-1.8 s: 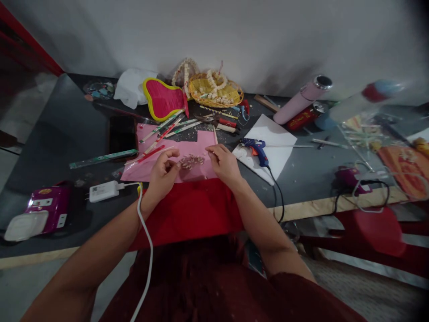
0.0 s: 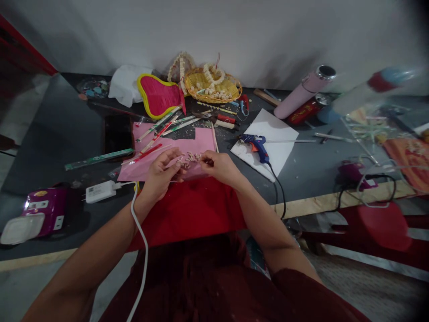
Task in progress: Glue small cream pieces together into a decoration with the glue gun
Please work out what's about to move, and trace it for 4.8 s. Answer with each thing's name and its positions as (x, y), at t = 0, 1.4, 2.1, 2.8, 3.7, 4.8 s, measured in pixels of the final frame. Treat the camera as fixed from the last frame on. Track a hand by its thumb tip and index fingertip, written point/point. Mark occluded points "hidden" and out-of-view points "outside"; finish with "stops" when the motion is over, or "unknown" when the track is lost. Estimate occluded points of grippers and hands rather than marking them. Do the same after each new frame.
blue hot glue gun: (257, 143) (257, 143) (257, 143) (257, 141) (216, 154) (214, 159)
left hand: (183, 164)/(179, 150) (186, 166)/(188, 165) (188, 170)/(188, 170) (184, 167)/(182, 167) (180, 164)/(180, 157) (180, 163)/(178, 158)
right hand: (202, 164)/(199, 164) (189, 167)/(183, 162) (189, 171)/(184, 168) (257, 151)/(262, 147) (220, 165)/(219, 158) (216, 169)/(216, 163)

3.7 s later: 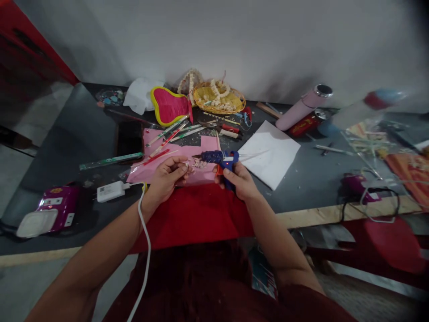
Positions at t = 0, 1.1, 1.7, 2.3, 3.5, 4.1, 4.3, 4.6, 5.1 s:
blue hot glue gun: (222, 160) (220, 164) (221, 163) (264, 153) (261, 155) stops
left hand: (188, 168)/(187, 161) (187, 167)/(185, 162) (187, 167)/(186, 162) (186, 167)/(186, 162) (191, 170)/(190, 165) stops
right hand: (225, 170)/(224, 164) (221, 174)/(221, 169) (223, 173)/(222, 167) (265, 156)/(271, 163) (199, 166)/(198, 168) (196, 168)/(195, 171) stops

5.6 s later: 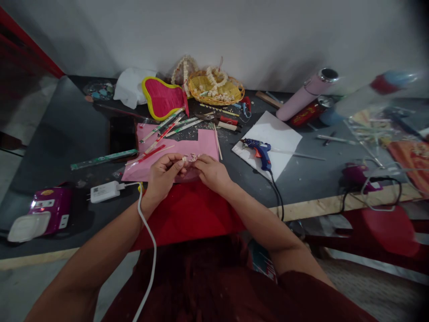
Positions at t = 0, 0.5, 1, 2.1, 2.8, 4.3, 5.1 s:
small cream decoration: (184, 160) (186, 160) (188, 162) (191, 163) (191, 166) stops
left hand: (183, 163)/(183, 159) (185, 164)/(185, 160) (187, 165)/(187, 161) (188, 167)/(188, 163) (189, 169)/(190, 164) (189, 171)/(190, 166) (190, 171)/(194, 168)
right hand: (199, 168)/(192, 167) (198, 163)/(195, 162) (195, 166)/(188, 158) (197, 163)/(193, 162) (193, 166)/(192, 163) (192, 170)/(190, 169) (196, 169)/(190, 166)

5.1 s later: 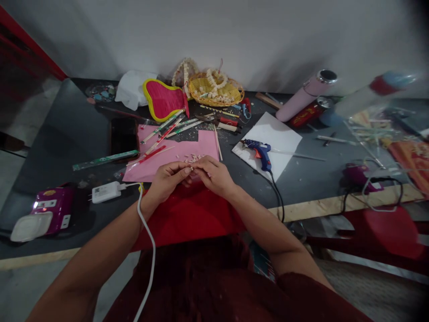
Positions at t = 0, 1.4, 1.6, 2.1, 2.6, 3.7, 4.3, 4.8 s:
blue hot glue gun: (261, 148) (261, 148) (261, 148) (264, 148) (236, 151) (221, 162) stops
small cream decoration: (192, 167) (185, 162) (187, 164) (190, 170) (188, 164) (186, 164) (186, 163) (184, 161)
left hand: (190, 171)/(194, 169) (184, 165)/(187, 165) (186, 167)/(188, 166) (189, 174)/(192, 169) (187, 169)/(190, 166) (187, 168)/(188, 166) (186, 166)/(187, 164) (184, 164)/(185, 163)
right hand: (197, 170)/(190, 167) (237, 157)/(231, 149) (266, 159)/(268, 155) (265, 154)/(268, 159) (235, 170)/(234, 161) (224, 174)/(220, 172) (223, 174)/(220, 171) (228, 171)/(222, 168)

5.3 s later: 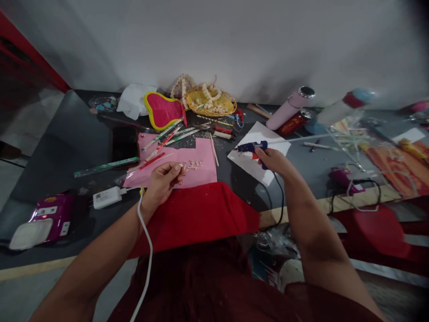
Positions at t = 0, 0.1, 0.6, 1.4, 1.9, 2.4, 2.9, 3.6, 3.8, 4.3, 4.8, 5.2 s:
small cream decoration: (182, 165) (180, 164) (177, 163) (188, 170) (188, 171) (189, 174) (187, 171) (188, 171) (189, 170) (178, 161) (181, 164) (184, 166)
left hand: (182, 168)/(183, 168) (181, 167)/(182, 167) (177, 165)/(179, 166) (188, 173)/(190, 172) (187, 175)/(189, 173) (188, 177)/(188, 177) (187, 173)/(186, 174) (188, 174)/(189, 174) (188, 173)/(188, 173) (178, 164)/(179, 165) (180, 167)/(182, 169) (182, 168)/(184, 170)
right hand: (256, 149)/(259, 161) (256, 150)/(262, 158) (201, 164)/(197, 161) (193, 171)/(193, 170) (193, 173)/(191, 171) (192, 173)/(191, 175) (190, 176)/(188, 170) (192, 173)/(186, 172) (194, 172)/(187, 168) (200, 164)/(194, 160) (230, 154)/(227, 155) (257, 161)/(261, 162)

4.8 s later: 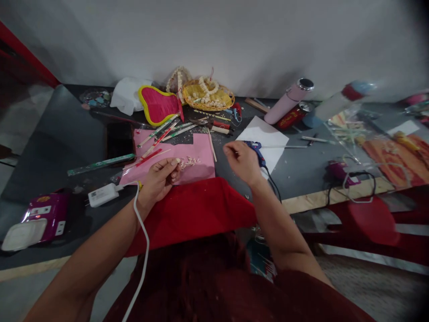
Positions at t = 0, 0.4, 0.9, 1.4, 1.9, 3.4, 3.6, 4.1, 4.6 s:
blue hot glue gun: (255, 148) (253, 147) (263, 143) (217, 162) (213, 164) (262, 145) (255, 149) stops
right hand: (228, 149)/(224, 151) (255, 156)/(259, 157) (263, 151)/(259, 151) (216, 172)/(210, 173) (213, 175)/(208, 180) (260, 145)/(259, 158) (256, 148)/(260, 151) (189, 172)/(182, 168) (188, 166)/(184, 165)

